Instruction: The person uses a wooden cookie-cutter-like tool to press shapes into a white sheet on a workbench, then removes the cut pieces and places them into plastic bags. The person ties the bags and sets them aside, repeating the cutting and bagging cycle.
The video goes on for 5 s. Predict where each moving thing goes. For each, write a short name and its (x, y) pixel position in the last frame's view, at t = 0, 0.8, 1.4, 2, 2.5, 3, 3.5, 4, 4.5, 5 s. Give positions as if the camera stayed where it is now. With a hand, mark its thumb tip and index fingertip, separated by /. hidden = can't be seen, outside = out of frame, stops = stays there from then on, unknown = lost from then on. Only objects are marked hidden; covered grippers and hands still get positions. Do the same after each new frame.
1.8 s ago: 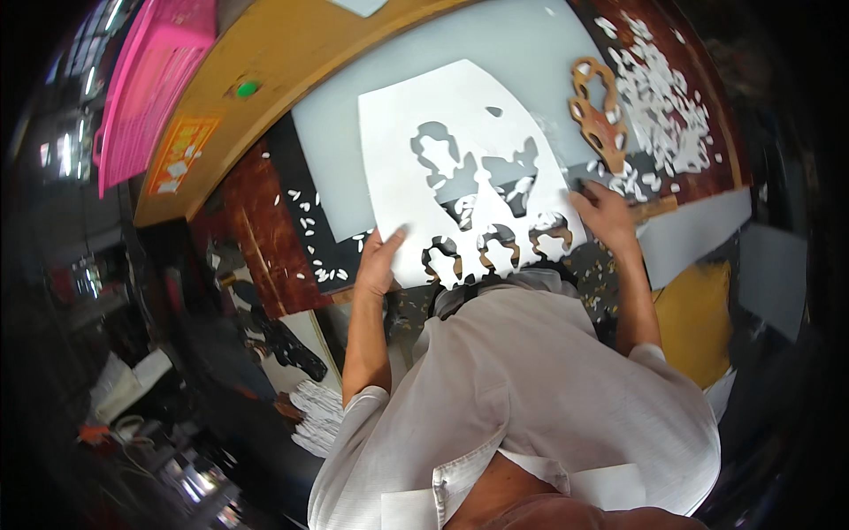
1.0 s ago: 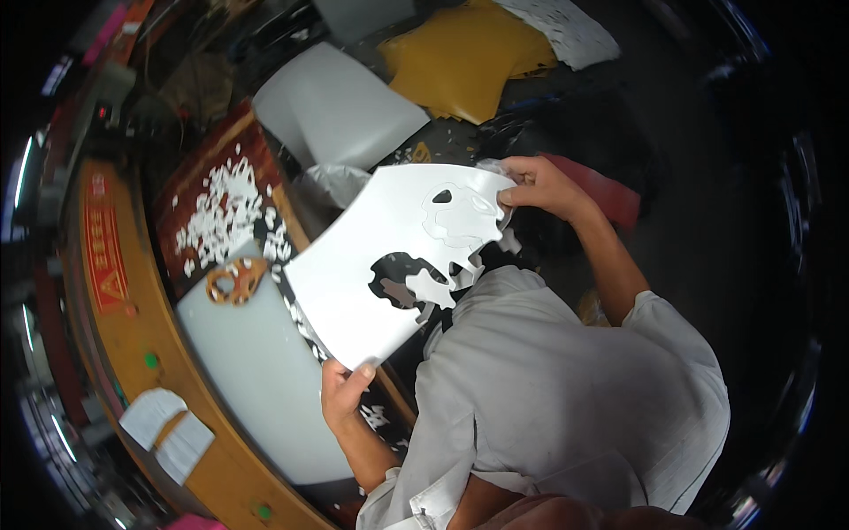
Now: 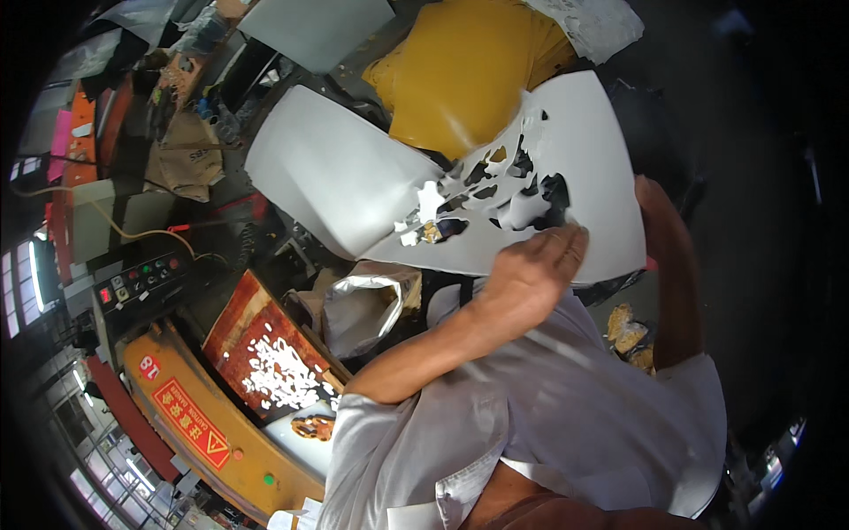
white sheet with cut-out holes: (537, 185) (665, 261) (573, 186) outside outside stops
left hand: (553, 269)/(582, 230) (499, 147)/(514, 136) (457, 88)/(460, 91) unknown
right hand: (628, 188)/(603, 177) (796, 302)/(792, 279) (704, 198)/(711, 191) (720, 19)/(714, 21) (568, 242)/(570, 245) (556, 99)/(554, 102) (478, 245)/(478, 237) (482, 246)/(486, 242) (476, 244)/(481, 243) (473, 235)/(478, 235)

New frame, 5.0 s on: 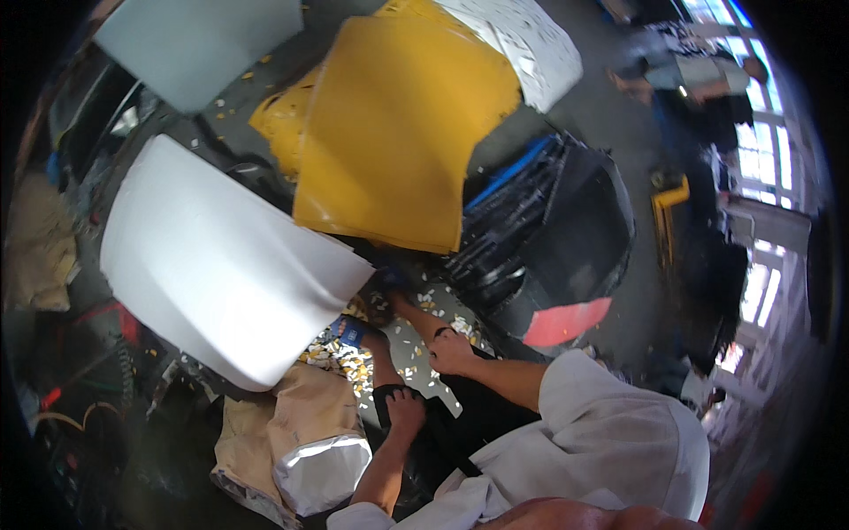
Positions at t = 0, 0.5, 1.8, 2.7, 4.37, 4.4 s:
left hand: (417, 407)/(414, 404) (421, 405)/(416, 402) (439, 410)/(433, 408) (443, 414)/(436, 411) (438, 413)/(428, 411) (439, 415)/(429, 413)

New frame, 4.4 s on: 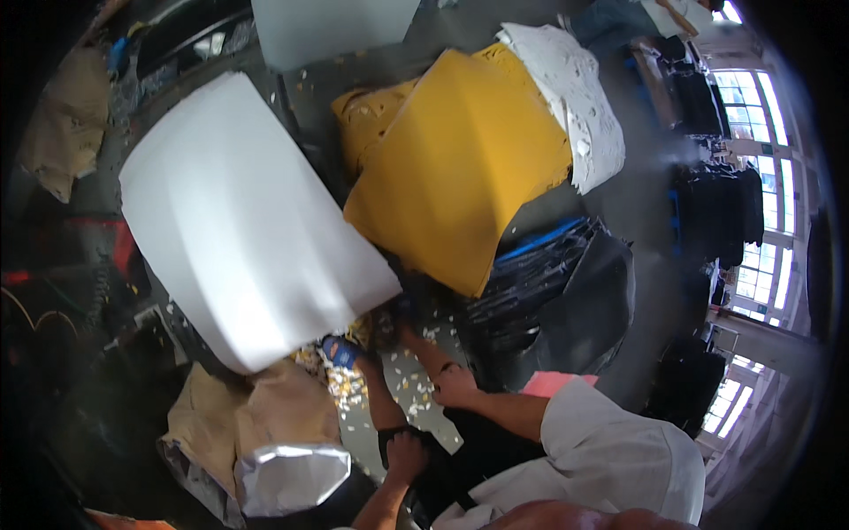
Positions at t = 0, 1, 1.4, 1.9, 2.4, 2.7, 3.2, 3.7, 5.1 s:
uncut white sheet: (249, 225) (266, 268) (246, 263) (245, 267) (244, 263) (101, 321) (51, 160) (180, 250) outside
left hand: (426, 447)/(416, 443) (430, 449)/(423, 448) (425, 445)/(414, 446) (327, 343)/(318, 336) (291, 311)/(282, 332) (49, 280)/(58, 290) unknown
right hand: (436, 391)/(442, 386) (384, 296)/(392, 302) (307, 332)/(302, 325) (325, 349)/(333, 336) (377, 292)/(385, 281) (375, 283)/(380, 276) (410, 260)/(410, 217) unknown

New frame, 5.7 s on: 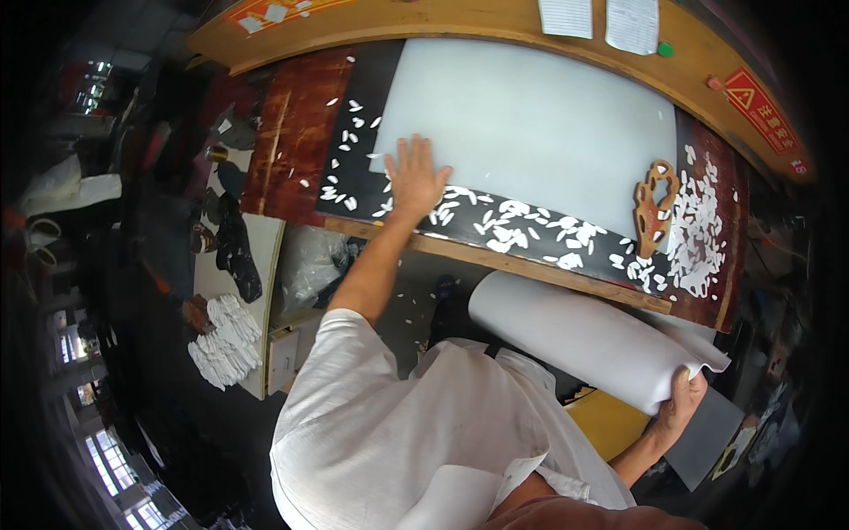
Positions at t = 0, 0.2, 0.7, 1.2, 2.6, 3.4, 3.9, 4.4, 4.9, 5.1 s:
wooden cutting die: (654, 207) (654, 207) (654, 207) (654, 207) (654, 207) (654, 207) (656, 185) (642, 199) (620, 220) hidden
uncut white sheet: (590, 338) (570, 334) (494, 383) (452, 205) (506, 155) (489, 177) (504, 143) (516, 138) (497, 89) (497, 89)
left hand: (454, 170)/(428, 140) (424, 194)/(410, 176) (422, 276)/(429, 281) (292, 199)/(309, 175) (373, 91)/(376, 111) (380, 84)/(370, 85) (512, 156)/(498, 124) (515, 175)/(512, 140) (340, 279)/(343, 271) (288, 322)/(288, 326)

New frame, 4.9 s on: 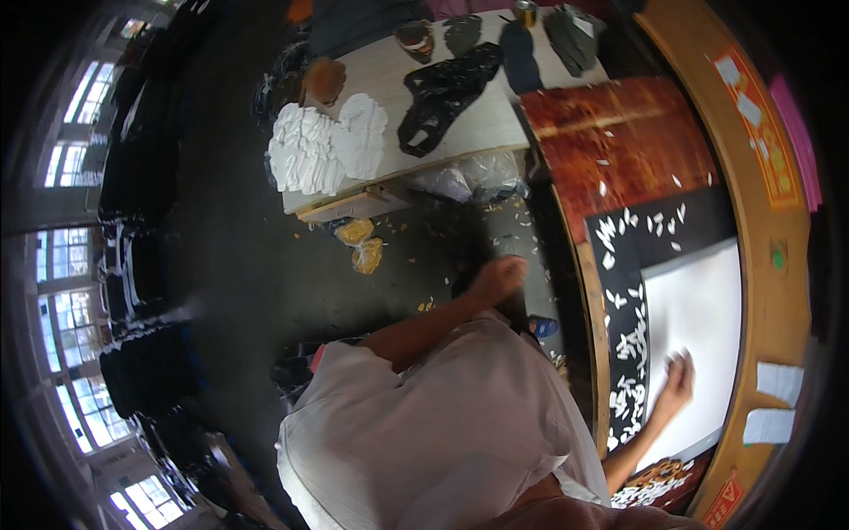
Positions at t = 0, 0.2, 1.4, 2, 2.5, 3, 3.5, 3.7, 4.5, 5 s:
black plastic bag: (444, 93) (444, 93) (454, 90) (431, 56) (474, 59) (491, 92) stops
clear plastic bag: hidden hidden hidden hidden hidden outside outside hidden outside (355, 79)
left hand: (521, 270)/(528, 265) (416, 211)/(407, 209) (382, 203)/(377, 212) (420, 99)/(443, 113) (420, 84)/(423, 83) (441, 90)/(440, 94) outside outside outside (471, 169)/(454, 174)
right hand: (675, 367)/(680, 359) (536, 257)/(537, 249) (461, 150)/(456, 144) (450, 106)/(447, 104) (526, 98)/(528, 104) (479, 112)/(476, 111) outside outside (460, 64)/(457, 61) (400, 85)/(400, 87)

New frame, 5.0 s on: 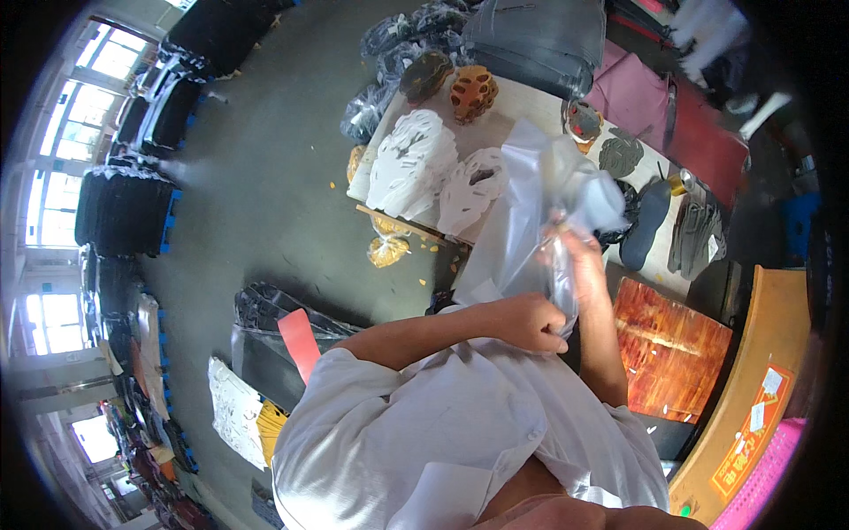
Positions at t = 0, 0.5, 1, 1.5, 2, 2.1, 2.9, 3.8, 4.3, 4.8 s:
clear plastic bag: (544, 212) (433, 280) (343, 320) (356, 326) (297, 277) (289, 264) (270, 238) (253, 218) (223, 127) (259, 221)
left hand: (554, 347)/(539, 335) (425, 292)/(425, 295) (355, 258)/(372, 263) (338, 323)/(347, 327) (316, 283)/(323, 290) (311, 274)/(316, 282) (280, 244)/(280, 251) (274, 217)/(273, 203) (229, 158)/(228, 150) (279, 221)/(278, 195)
right hand: (562, 222)/(556, 211) (465, 327)/(470, 299) (410, 350)/(404, 321) (362, 337)/(365, 327) (335, 283)/(337, 281) (329, 276)/(331, 274) (310, 247)/(315, 247) (283, 211)/(298, 205) (368, 119)/(383, 116) (301, 232)/(315, 219)

